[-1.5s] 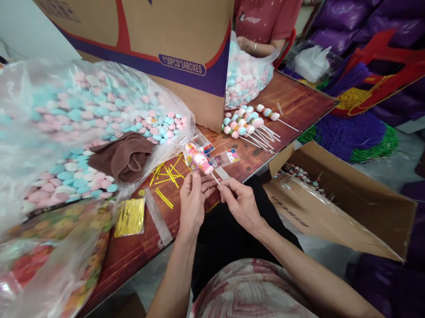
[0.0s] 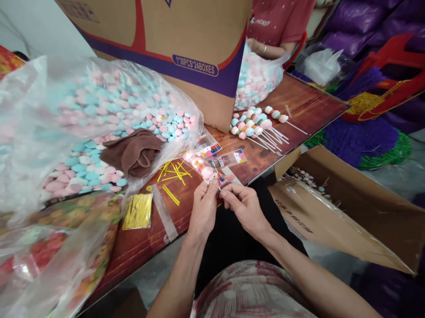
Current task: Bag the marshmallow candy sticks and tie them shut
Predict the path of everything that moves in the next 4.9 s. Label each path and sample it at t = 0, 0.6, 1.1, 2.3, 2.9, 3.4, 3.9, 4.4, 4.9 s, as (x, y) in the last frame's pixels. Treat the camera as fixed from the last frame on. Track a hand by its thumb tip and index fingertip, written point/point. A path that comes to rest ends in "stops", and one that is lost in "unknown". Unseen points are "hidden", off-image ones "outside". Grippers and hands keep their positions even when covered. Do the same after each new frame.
marshmallow candy stick in clear wrapper: (202, 168) (156, 190) (143, 187) (199, 166) (210, 169) (218, 168) (213, 165) (235, 199) (280, 170)
gold twist tie: hidden hidden (160, 184) (190, 182) (205, 190) (211, 186) (214, 187) (238, 170) (277, 192)
left hand: (220, 176)/(226, 178) (171, 199)/(178, 188) (156, 200)/(154, 204) (199, 182)/(195, 191) (208, 188)/(204, 192) (213, 185)/(212, 182) (213, 183)/(209, 183) (207, 164)/(231, 180) (283, 191)/(283, 194)
right hand: (222, 191)/(226, 203) (178, 203)/(184, 219) (181, 171)/(178, 172) (204, 184)/(201, 188) (208, 186)/(212, 189) (211, 183)/(214, 183) (220, 188)/(210, 188) (241, 172)/(239, 180) (274, 200)/(272, 210)

